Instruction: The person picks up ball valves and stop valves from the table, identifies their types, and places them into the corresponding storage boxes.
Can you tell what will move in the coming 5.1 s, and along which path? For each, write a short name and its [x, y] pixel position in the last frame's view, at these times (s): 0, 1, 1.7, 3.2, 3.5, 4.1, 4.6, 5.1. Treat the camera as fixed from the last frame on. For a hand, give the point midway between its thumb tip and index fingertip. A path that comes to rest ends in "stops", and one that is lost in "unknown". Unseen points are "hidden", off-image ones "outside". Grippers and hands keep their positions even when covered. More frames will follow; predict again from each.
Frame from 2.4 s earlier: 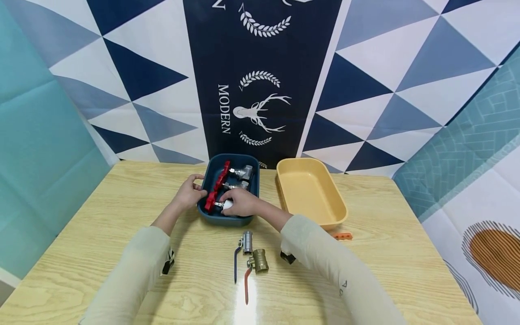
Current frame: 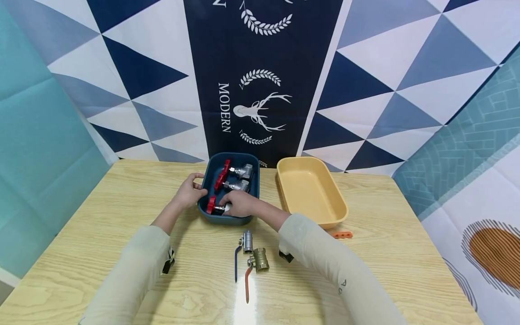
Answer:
left hand: [213, 182] [211, 181] [208, 180] [234, 170] [242, 170] [258, 171] [273, 176] [284, 182]
right hand: [229, 210] [237, 207] [241, 202] [272, 187] [283, 186] [302, 186] [313, 187] [324, 191]

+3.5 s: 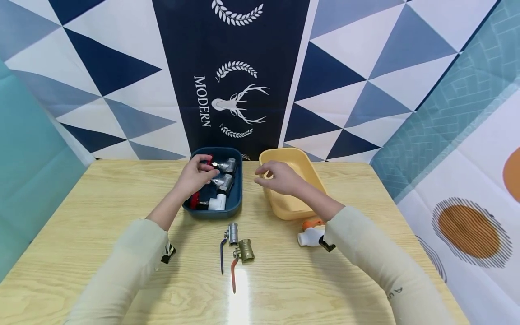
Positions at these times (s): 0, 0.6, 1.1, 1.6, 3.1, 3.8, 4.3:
left hand: [223, 164] [239, 165] [255, 169] [265, 174] [277, 181] stops
right hand: [264, 178] [282, 177] [293, 177] [304, 181] [322, 201] [324, 216] [320, 228]

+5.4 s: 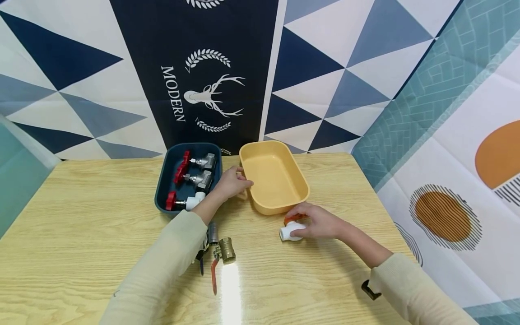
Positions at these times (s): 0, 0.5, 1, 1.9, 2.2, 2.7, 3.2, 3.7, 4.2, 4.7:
white ball valve with orange handle: [293, 229] [293, 228] [292, 229] [291, 231] [292, 230] [295, 226] [297, 221] [296, 209] [297, 196] [293, 188]
right hand: [297, 227] [297, 229] [294, 232] [293, 235] [294, 235] [298, 228] [300, 223] [298, 212] [299, 198] [297, 190]

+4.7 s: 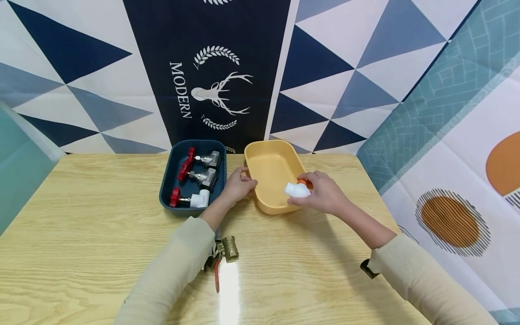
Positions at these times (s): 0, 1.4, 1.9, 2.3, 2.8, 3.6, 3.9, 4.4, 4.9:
white ball valve with orange handle: [299, 189] [286, 176] [283, 173] [281, 172] [279, 168] [272, 163] [272, 161] [268, 160] [264, 161]
right hand: [303, 191] [289, 178] [288, 175] [286, 173] [284, 169] [278, 163] [277, 161] [273, 161] [269, 160]

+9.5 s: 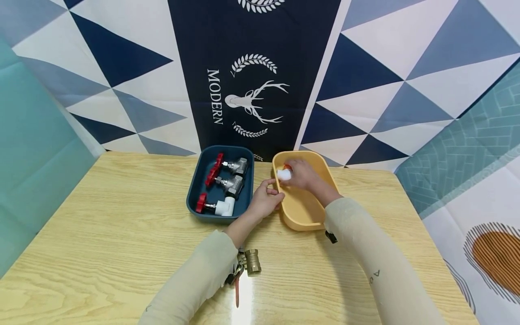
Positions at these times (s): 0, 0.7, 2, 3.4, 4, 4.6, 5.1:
left hand: [288, 186] [288, 187] [289, 192] [255, 221] [249, 234] [249, 237] [251, 239]
right hand: [292, 173] [294, 174] [335, 173] [341, 180] stops

